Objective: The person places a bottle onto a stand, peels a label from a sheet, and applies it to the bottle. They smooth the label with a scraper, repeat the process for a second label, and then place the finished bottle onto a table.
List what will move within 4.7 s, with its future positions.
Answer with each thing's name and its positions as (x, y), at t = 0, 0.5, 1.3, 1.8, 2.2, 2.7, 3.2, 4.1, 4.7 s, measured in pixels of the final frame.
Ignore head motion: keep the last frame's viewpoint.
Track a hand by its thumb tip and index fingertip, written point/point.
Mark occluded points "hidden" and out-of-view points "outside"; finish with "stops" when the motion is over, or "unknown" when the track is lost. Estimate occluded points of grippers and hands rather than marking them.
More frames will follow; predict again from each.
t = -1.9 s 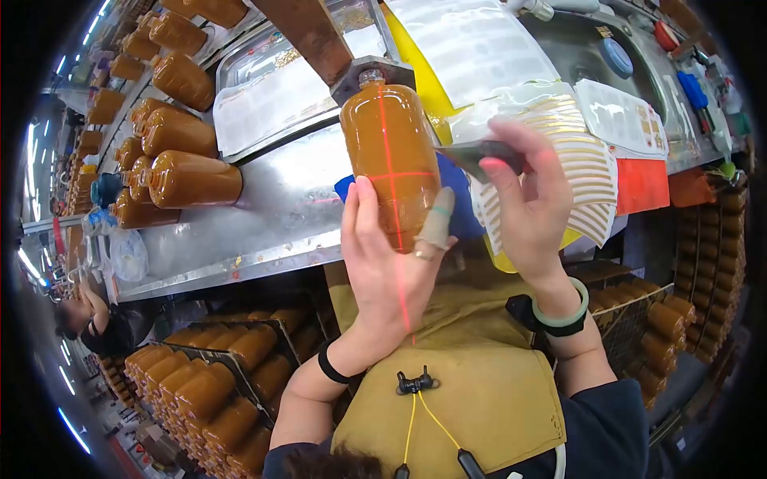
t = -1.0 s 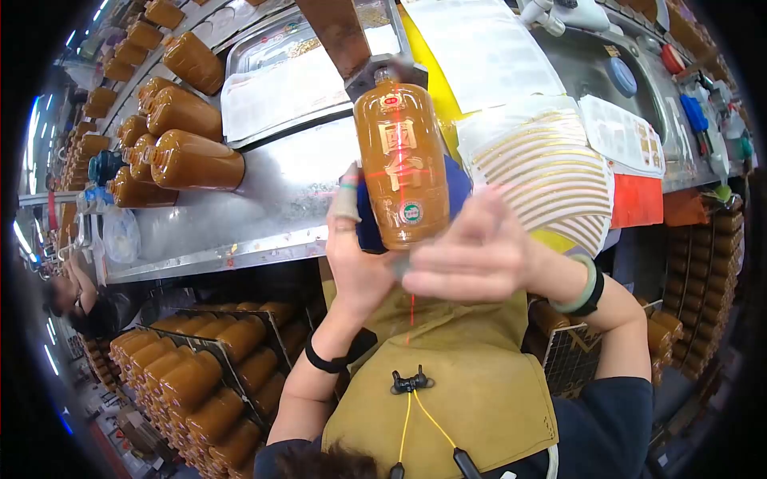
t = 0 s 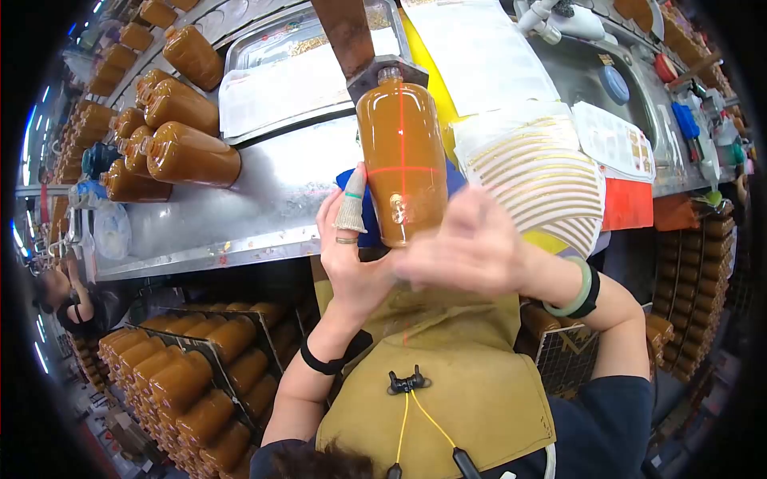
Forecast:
dark flat scraper: (410, 275) (425, 137) (466, 242) (486, 196) (481, 150) (370, 150) (460, 53) hidden hidden
left hand: (413, 230)/(360, 171) (416, 239)/(359, 170) (401, 245)/(374, 208) (435, 224)/(371, 153) (409, 197)/(361, 131) (425, 240)/(338, 160) (408, 236)/(382, 174) (421, 229)/(422, 173) (413, 236)/(418, 180)
right hand: (428, 256)/(411, 250) (459, 144)/(443, 139) (474, 228)/(476, 209) (498, 192)/(499, 170) (493, 156)/(493, 124) (398, 152)/(373, 139) (473, 63)/(476, 37) (513, 73)/(497, 59) (370, 13)/(380, 8)

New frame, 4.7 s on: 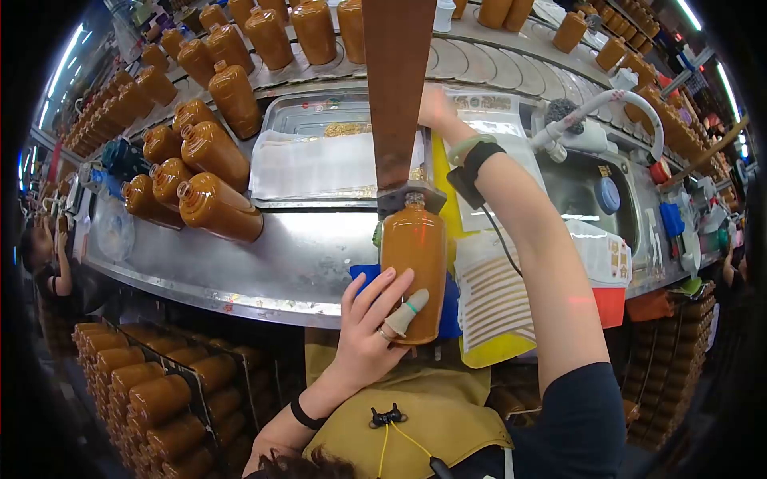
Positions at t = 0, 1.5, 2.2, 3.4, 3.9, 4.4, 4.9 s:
dark flat scraper: hidden (457, 257) (460, 255) (461, 254) (462, 254) (461, 302) (434, 330)
left hand: (411, 332)/(425, 296) (419, 291)/(395, 241) (366, 258)/(392, 241) (419, 296)/(396, 243) unknown
right hand: (405, 108)/(414, 103) (428, 265)/(424, 250) (425, 254)/(427, 240) (426, 253)/(426, 241) (425, 253)/(427, 239) (465, 293)/(461, 271) (434, 317)/(435, 300)

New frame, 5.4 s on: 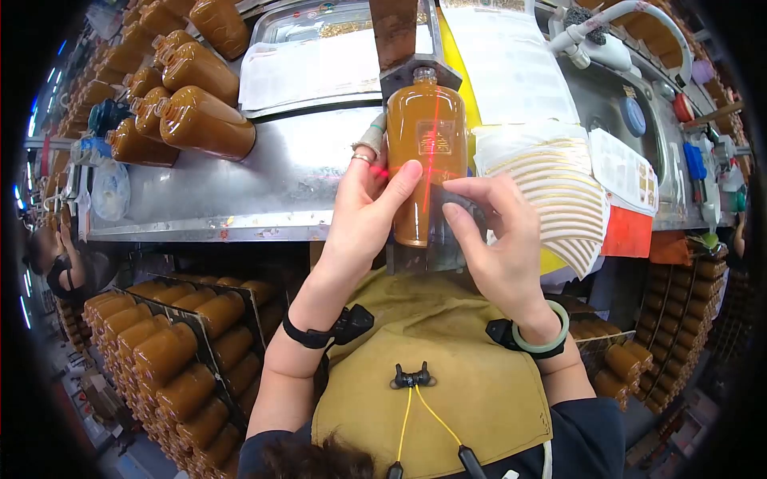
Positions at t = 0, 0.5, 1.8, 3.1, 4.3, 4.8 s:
brown ceramic bottle with gold lettering: (427, 162) (426, 158) (426, 158) (428, 160) (442, 229) (619, 396)
dark flat scraper: (455, 228) (505, 168) hidden (459, 116) (572, 130) hidden
left hand: (414, 160)/(396, 125) (373, 138)/(377, 116) (329, 107)/(373, 98) (407, 131)/(391, 98) (453, 210)/(447, 155) (583, 316)/(633, 256)
right hand: (454, 209)/(454, 189) (506, 143)/(498, 123) (430, 207)/(407, 182) (490, 131)/(479, 112) (541, 162)/(558, 125) (610, 399)/(609, 395)

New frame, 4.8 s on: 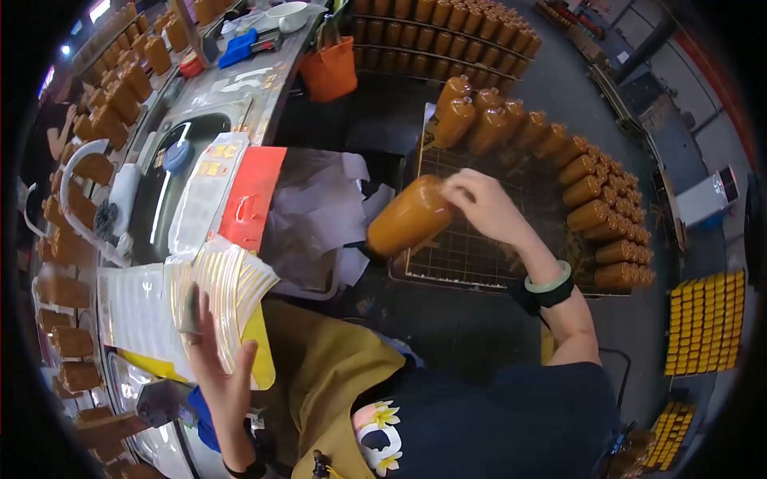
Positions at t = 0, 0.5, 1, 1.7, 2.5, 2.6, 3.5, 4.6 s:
brown ceramic bottle with gold lettering: (411, 216) (515, 137) (487, 140) (487, 140) hidden hidden hidden hidden
dark flat scraper: hidden hidden hidden (173, 442) (170, 380) (170, 374) (179, 370) (216, 412)
plain brown ceramic bottle: hidden hidden hidden outside (186, 420) stops
thin gold strip decal: hidden hidden hidden hidden hidden hidden (183, 392) (222, 439)
left hand: (252, 344)/(189, 295) (209, 331)/(188, 310) (164, 424)/(133, 437) outside (168, 431)/(168, 418) (173, 435)/(169, 426) (228, 433)/(189, 447) (217, 446)/(195, 443)
right hand: (449, 193)/(446, 191) (527, 130)/(529, 129) (472, 97)/(471, 93) (177, 451)/(168, 448) (175, 426)/(164, 400) (170, 395)/(169, 380) (183, 387)/(181, 381) (218, 429)/(218, 423)

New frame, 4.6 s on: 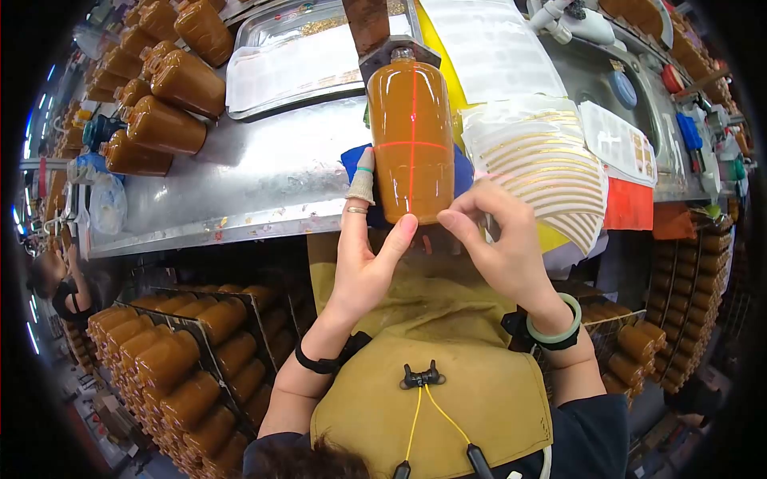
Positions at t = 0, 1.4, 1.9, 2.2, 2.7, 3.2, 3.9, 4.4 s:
dark flat scraper: (489, 225) (507, 219) (508, 214) (507, 216) (502, 217) stops
thin gold strip decal: (427, 223) (446, 217) (443, 216) (431, 218) stops
left hand: (412, 216)/(370, 153) (409, 217)/(423, 217) (403, 217)/(411, 213) (399, 216)/(386, 200) (400, 219)/(385, 202) (396, 215)/(389, 200) (403, 218)/(398, 203) (403, 212)/(394, 197)
right hand: (446, 218)/(455, 217) (470, 217)/(477, 215) (470, 212)/(476, 211) (466, 215)/(473, 214) (462, 216)/(470, 215) (460, 218)/(468, 217) (463, 215)/(471, 215) (457, 214)/(465, 211)

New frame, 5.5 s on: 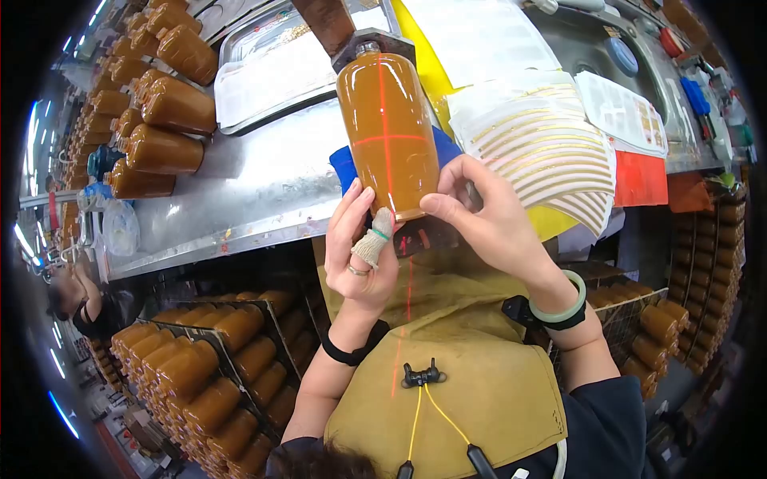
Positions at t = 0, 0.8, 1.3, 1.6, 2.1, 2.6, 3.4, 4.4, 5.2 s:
dark flat scraper: (471, 196) hidden hidden hidden hidden hidden hidden (474, 164) (479, 164)
long clear label with green seal: hidden hidden outside outside (508, 35) (502, 27) (334, 149) (392, 184) (392, 181)
left hand: (388, 211)/(376, 203) (392, 212)/(395, 220) (424, 199)/(399, 146) (414, 198)/(397, 147) (414, 196)/(399, 143) (428, 205)/(358, 138) (392, 224)/(326, 84) (357, 182)/(357, 177) (355, 180)/(348, 161)
right hand: (426, 204)/(442, 198) (480, 169)/(469, 175) outside outside (572, 47)/(559, 35) (534, 42)/(545, 49) (308, 101)/(355, 125) (436, 171)/(443, 174) (440, 167)/(441, 168)

